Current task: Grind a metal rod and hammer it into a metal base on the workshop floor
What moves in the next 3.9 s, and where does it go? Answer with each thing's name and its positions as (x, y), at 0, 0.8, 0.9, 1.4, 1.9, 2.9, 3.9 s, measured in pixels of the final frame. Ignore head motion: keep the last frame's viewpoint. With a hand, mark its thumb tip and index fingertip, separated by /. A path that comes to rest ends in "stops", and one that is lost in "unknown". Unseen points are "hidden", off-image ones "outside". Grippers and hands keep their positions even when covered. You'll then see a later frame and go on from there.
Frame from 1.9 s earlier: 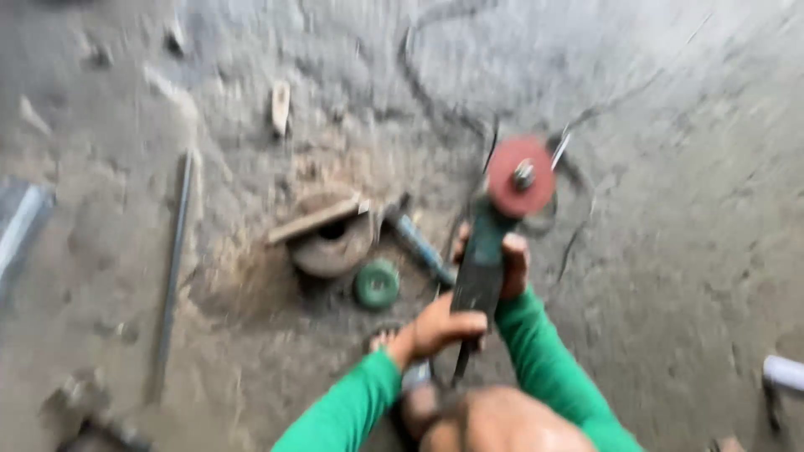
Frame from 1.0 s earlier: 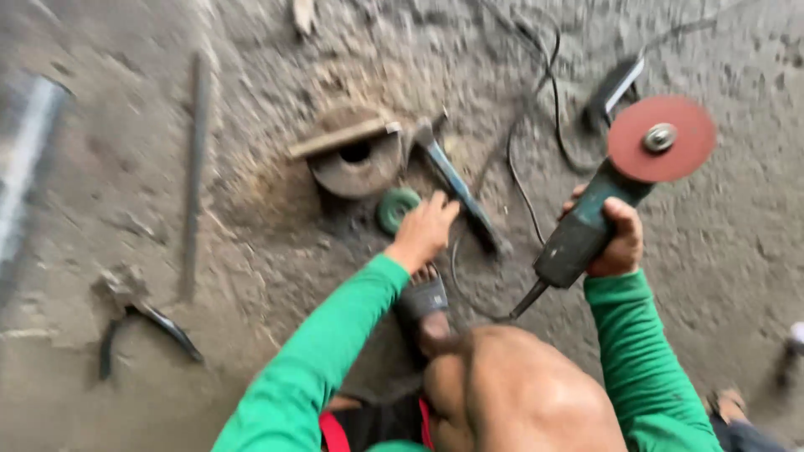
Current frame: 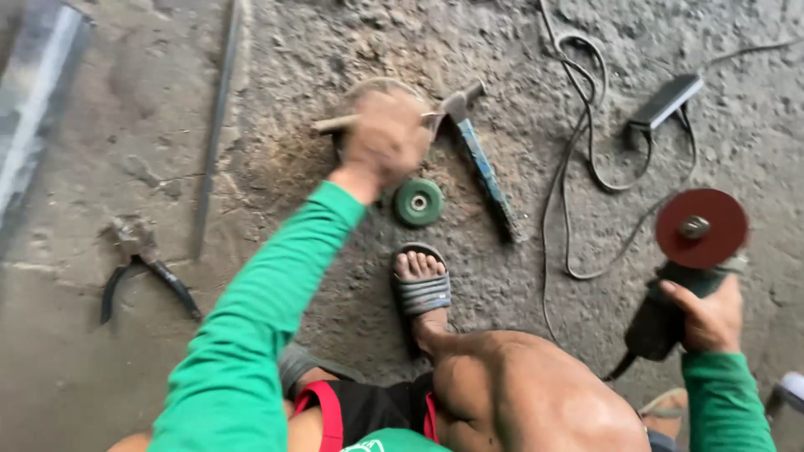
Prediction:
angle grinder with red disc: (680, 279) (599, 215) (598, 216) (581, 208) (574, 206) (548, 195) (531, 185)
short metal rod: (371, 121) (379, 135) (386, 129) (397, 136) (397, 132) (394, 150) (395, 140)
left hand: (428, 140)/(401, 141) (387, 131)/(376, 119) (395, 119)/(387, 109) (411, 113)/(415, 108) (422, 112)/(420, 103) (415, 125)/(427, 119) (437, 117)/(435, 110)
right hand: (671, 290)/(697, 262) (590, 235)/(603, 189) (589, 235)/(601, 188) (567, 230)/(577, 170) (560, 228)/(568, 174) (542, 218)/(533, 167) (524, 211)/(518, 162)

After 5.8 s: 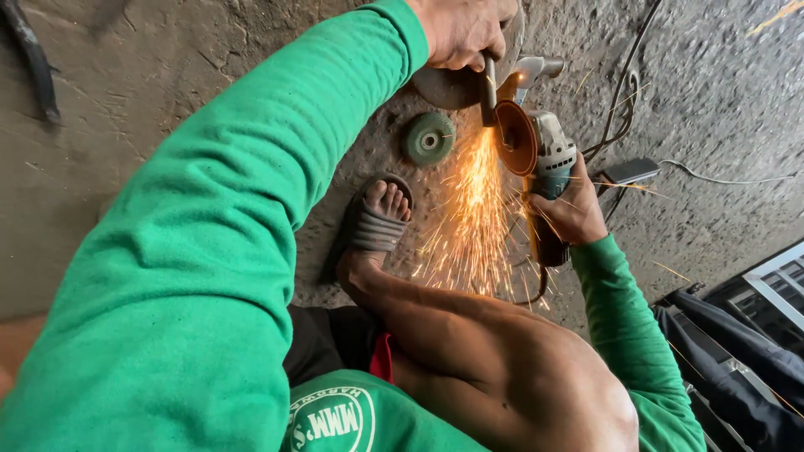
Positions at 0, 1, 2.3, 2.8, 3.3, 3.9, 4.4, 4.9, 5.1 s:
left hand: (457, 47)/(470, 23) (466, 45)/(463, 50) (466, 56)/(481, 53) (469, 58)/(483, 56) (472, 63)/(479, 51) (471, 63)/(476, 50) (476, 64)/(484, 56) (488, 51)/(480, 61) (474, 55)/(473, 53)

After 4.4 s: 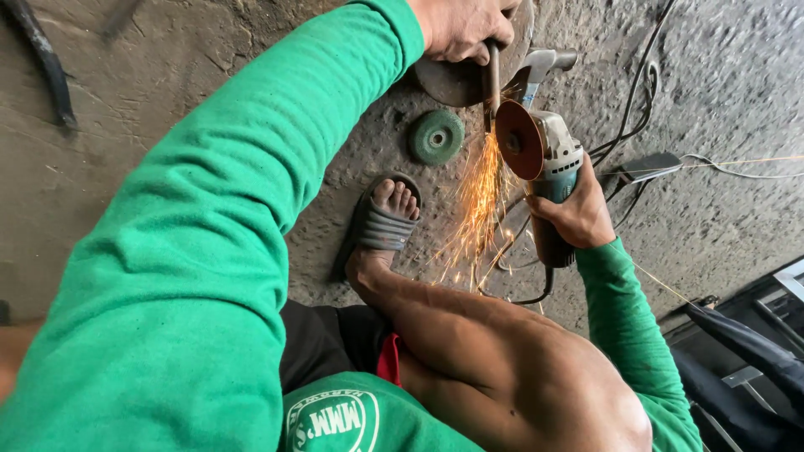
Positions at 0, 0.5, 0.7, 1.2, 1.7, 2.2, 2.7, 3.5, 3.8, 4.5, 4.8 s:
left hand: (486, 61)/(494, 53) (499, 48)/(490, 58) (484, 52)/(484, 50) (497, 50)/(488, 59) (486, 32)/(483, 24) (514, 35)/(516, 41) (482, 48)/(482, 46) (485, 49)/(473, 47) (486, 62)/(495, 50) stops

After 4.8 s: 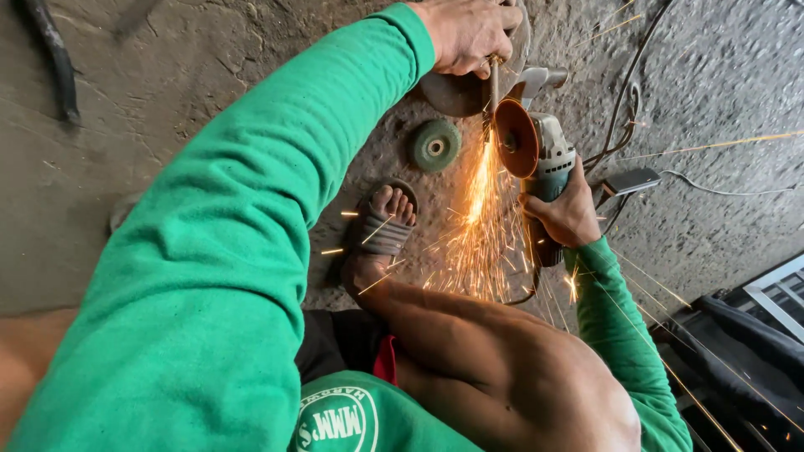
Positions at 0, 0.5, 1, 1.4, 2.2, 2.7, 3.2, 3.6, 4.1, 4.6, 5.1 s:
angle grinder with red disc: (546, 180) (546, 182) (546, 180) (546, 179) (557, 204) (556, 226) (564, 207) (568, 206) (566, 204) (563, 198) (562, 197)
short metal rod: (491, 65) (491, 67) (492, 66) (491, 65) (494, 61) (468, 99) (463, 107) (462, 105) (468, 106) stops
left hand: (487, 71)/(491, 59) (492, 68)/(495, 60) (489, 70)/(498, 60) (486, 66)/(491, 60) (485, 65)/(494, 54) (468, 108)/(459, 86) (455, 127)/(439, 103) (454, 124)/(438, 104) (463, 127)/(445, 107) (466, 122)/(442, 117) (465, 120)/(436, 122)
right hand: (526, 202)/(548, 159) (529, 204)/(547, 156) (528, 200)/(547, 154) (527, 199)/(548, 153) (540, 223)/(561, 180) (525, 233)/(555, 210) (533, 214)/(564, 190) (538, 211)/(568, 188) (536, 210)/(565, 183) (536, 206)/(566, 171) (533, 204)/(563, 166)

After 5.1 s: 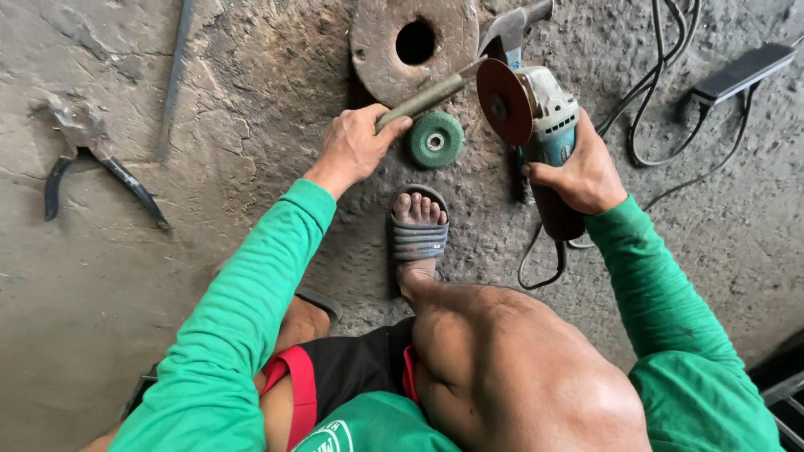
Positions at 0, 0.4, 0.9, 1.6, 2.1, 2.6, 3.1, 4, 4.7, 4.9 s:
short metal rod: (412, 107) (411, 110) (419, 115) (418, 118) (419, 114) (423, 111) (420, 119) (422, 120) (429, 98) (425, 91)
left hand: (404, 121)/(389, 131) (411, 122)/(386, 131) (422, 128)/(392, 133) (428, 128)/(398, 133) (423, 127)/(396, 140) (415, 121)/(395, 146) (422, 127)/(398, 137) (430, 131)/(398, 139) (424, 106)/(411, 136) (416, 97)/(409, 132)
right hand: (514, 170)/(545, 113) (510, 168)/(540, 113) (508, 169)/(537, 120) (509, 166)/(540, 112) (514, 169)/(547, 130) (509, 171)/(542, 125) (506, 169)/(537, 123) (510, 168)/(539, 121) (512, 171)/(548, 127) (514, 170)/(549, 127)

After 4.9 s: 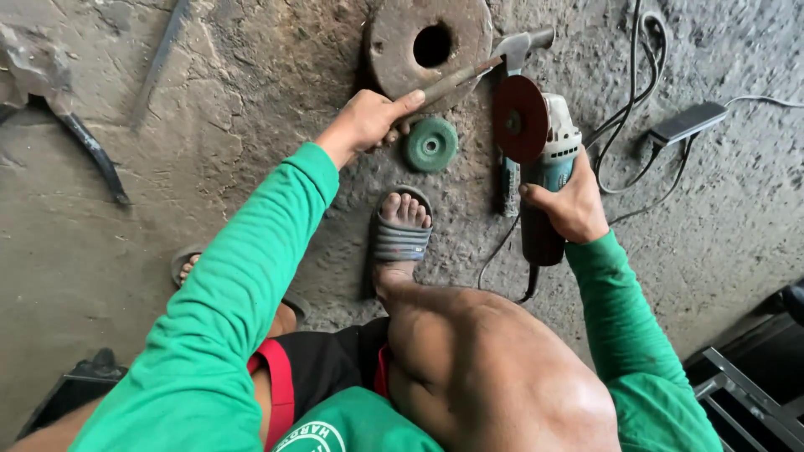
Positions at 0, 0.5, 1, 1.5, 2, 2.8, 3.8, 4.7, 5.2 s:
angle grinder with red disc: (548, 172) (544, 166) (544, 165) (537, 167) (535, 166) (539, 162) (534, 166) (536, 158) (535, 156)
left hand: (422, 98)/(406, 132) (421, 101)/(402, 132) (422, 97)/(395, 132) (429, 102)/(389, 137) (431, 103)/(390, 136) (431, 109)/(391, 135) (430, 103)/(388, 135) (432, 107)/(400, 134) (431, 108)/(399, 133)
right hand: (509, 187)/(545, 151) (507, 185)/(541, 142) (525, 185)/(544, 130) (521, 186)/(540, 130) (519, 187)/(537, 129) (522, 184)/(543, 127) stops

